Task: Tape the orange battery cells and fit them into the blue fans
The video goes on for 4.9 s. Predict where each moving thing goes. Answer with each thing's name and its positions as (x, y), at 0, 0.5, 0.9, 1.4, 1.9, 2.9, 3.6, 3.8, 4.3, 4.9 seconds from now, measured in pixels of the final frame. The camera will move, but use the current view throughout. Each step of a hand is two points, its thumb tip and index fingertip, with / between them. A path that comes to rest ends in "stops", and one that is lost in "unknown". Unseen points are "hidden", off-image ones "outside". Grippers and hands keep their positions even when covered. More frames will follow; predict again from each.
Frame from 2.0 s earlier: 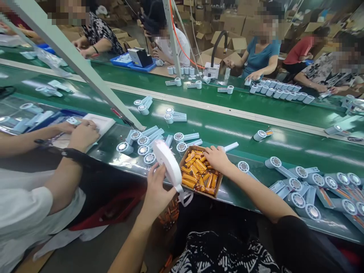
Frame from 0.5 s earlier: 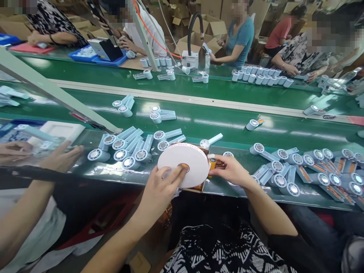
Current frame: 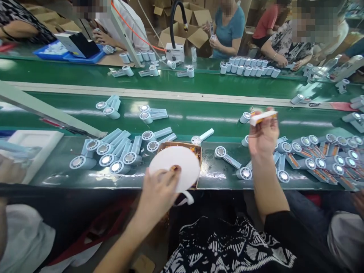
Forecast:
white tape roll: (175, 168) (157, 167) (157, 167) (157, 167) (157, 167) (157, 167) (162, 171) (165, 170) (135, 172) (141, 176)
orange battery cell: (264, 118) (262, 157) (263, 127) (235, 123) hidden hidden (228, 128) stops
light blue handheld fan: (226, 156) (234, 160) (227, 127) (228, 127) (227, 122) (226, 122) (222, 124) stops
left hand: (174, 191)/(180, 174) (226, 161)/(228, 160) (221, 131)/(223, 131) (227, 124)/(226, 125) (227, 122)/(227, 119) (219, 125)/(221, 123) (162, 188)/(163, 167) (156, 190)/(166, 171) (142, 190)/(134, 174) (155, 191)/(139, 178)
right hand: (255, 128)/(257, 121) (253, 157)/(263, 151) (255, 130)/(261, 125) (232, 127)/(233, 128) (230, 129)/(229, 128) (228, 128)/(226, 127) (214, 145)/(215, 146) (179, 191)/(186, 191) (166, 208)/(175, 192) (179, 181)/(183, 172)

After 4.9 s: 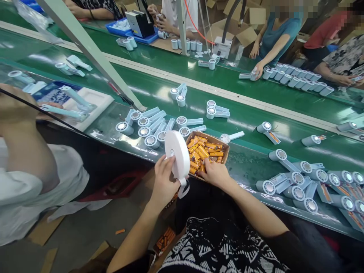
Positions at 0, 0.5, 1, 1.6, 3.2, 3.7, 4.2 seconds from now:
white tape roll: (177, 155) (189, 158) (204, 161) (212, 163) (204, 150) stops
orange battery cell: (205, 165) (242, 160) (240, 158) (261, 159) (299, 118) hidden hidden
light blue handheld fan: (216, 114) (216, 114) (216, 114) (216, 114) (256, 130) (265, 129) (268, 123)
left hand: (181, 172)/(175, 156) (179, 175)/(190, 159) (192, 174)/(208, 164) (218, 177)/(220, 163) (244, 129)/(246, 130) (222, 122)/(222, 120) unknown
right hand: (200, 170)/(205, 163) (236, 162)/(239, 155) (234, 161)/(231, 153) (249, 152)/(252, 148) (288, 118)/(281, 115) unknown

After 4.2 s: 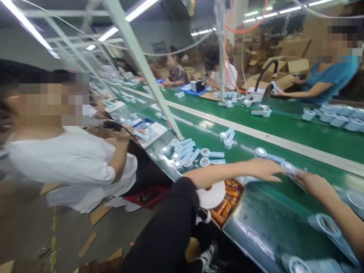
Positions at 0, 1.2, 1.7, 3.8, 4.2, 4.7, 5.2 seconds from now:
white tape roll: (210, 193) (195, 179) (208, 188) (194, 185) (203, 188) (191, 182) (205, 196)
orange battery cell: hidden (230, 180) (239, 192) hidden hidden (329, 198) (329, 198)
orange battery cell: hidden hidden hidden hidden hidden (220, 185) (231, 193)
light blue handheld fan: (293, 173) (344, 203) stops
light blue handheld fan: (267, 155) (267, 155) (267, 155) (282, 175) (289, 172) (316, 187) (316, 187)
right hand: (300, 162)/(295, 170) (229, 182)/(228, 183) (229, 190)/(238, 197) (286, 174)/(290, 170) (282, 179)/(280, 180) (216, 188)/(217, 181) (234, 202)/(230, 200)

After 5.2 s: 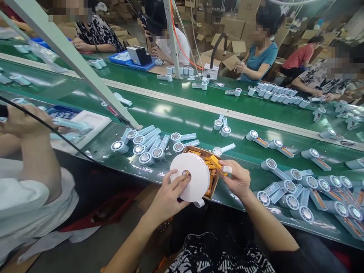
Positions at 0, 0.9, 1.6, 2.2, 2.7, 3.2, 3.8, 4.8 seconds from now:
white tape roll: (189, 177) (218, 185) (186, 160) (186, 160) hidden hidden hidden (178, 161)
orange battery cell: (217, 164) (283, 140) (316, 165) (267, 134) hidden hidden hidden (287, 155)
light blue handheld fan: (225, 128) (225, 128) (245, 127) (251, 140) (258, 143) (262, 144) (272, 144) (274, 148)
left hand: (188, 195)/(190, 180) (211, 195)/(214, 179) (241, 139)/(238, 137) (240, 143)/(240, 143) (245, 139)/(245, 141) (249, 141)/(247, 144) (260, 141)/(256, 144) (178, 179)/(176, 163)
right hand: (220, 171)/(219, 169) (282, 146)/(280, 139) (303, 172)/(308, 167) (253, 141)/(253, 141) (250, 147)/(248, 146) (250, 149)/(247, 147) (256, 151)/(254, 148) (193, 208)/(198, 211)

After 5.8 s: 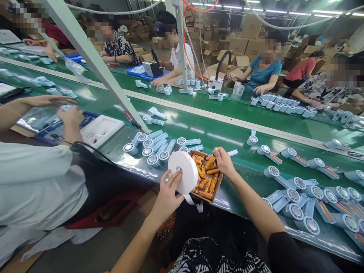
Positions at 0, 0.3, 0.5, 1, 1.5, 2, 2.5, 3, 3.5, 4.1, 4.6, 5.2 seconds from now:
white tape roll: (183, 172) (190, 173) (196, 174) (203, 168) (193, 165) (187, 167) (182, 169) (177, 171) (177, 171) (177, 171) (158, 165) (167, 172)
orange battery cell: (211, 160) (219, 166) (219, 167) (230, 168) (273, 152) (307, 195) (319, 194) (257, 147) (263, 150) (269, 154) stops
light blue handheld fan: (253, 139) (253, 139) (253, 139) (253, 139) (253, 139) (253, 139) (250, 148) (250, 149) (250, 148) (262, 149) stops
left hand: (179, 189)/(183, 173) (184, 188)/(194, 176) (189, 187)/(200, 176) (196, 183)/(207, 171) (198, 181)/(196, 166) (250, 151)/(250, 145) (245, 150)/(248, 149) (247, 147)/(247, 147) (255, 148)/(253, 144) (172, 184)/(168, 171) (164, 185)/(157, 170) (167, 188)/(167, 177)
right hand: (213, 149)/(210, 155) (220, 160)/(218, 164) (217, 162)/(219, 163) (224, 173)/(222, 163) (277, 153)/(283, 151) (312, 192)/(319, 193) (321, 188)/(330, 189) (255, 145)/(255, 144) (253, 146)/(254, 144) (240, 157)/(242, 152) (184, 227)/(191, 226) (195, 155)/(194, 161)

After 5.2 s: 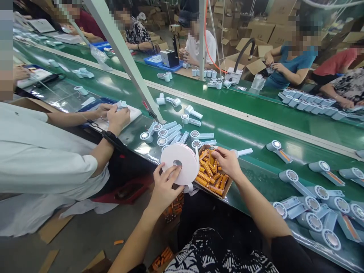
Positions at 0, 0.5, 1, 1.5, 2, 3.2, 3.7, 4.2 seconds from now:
white tape roll: (180, 164) (198, 166) (199, 171) (196, 169) (196, 169) (196, 169) (196, 169) (200, 168)
orange battery cell: (214, 154) (234, 158) (296, 174) (324, 218) (319, 192) (254, 146) (259, 151) (273, 152)
light blue handheld fan: (240, 153) (240, 153) (240, 153) (243, 156) (249, 142) (251, 144) (256, 147) (265, 146)
left hand: (180, 180)/(181, 169) (209, 182)/(208, 169) (222, 164)/(221, 160) (239, 162)/(238, 156) (244, 142)/(245, 144) (256, 142)/(253, 141) (263, 145)/(260, 142) (197, 188)/(204, 171)
right hand: (210, 151)/(208, 156) (229, 160)/(230, 154) (292, 174)/(298, 166) (317, 220)/(323, 213) (314, 198)/(319, 190) (254, 152)/(252, 150) (261, 154)/(263, 152) (252, 196)/(248, 197)

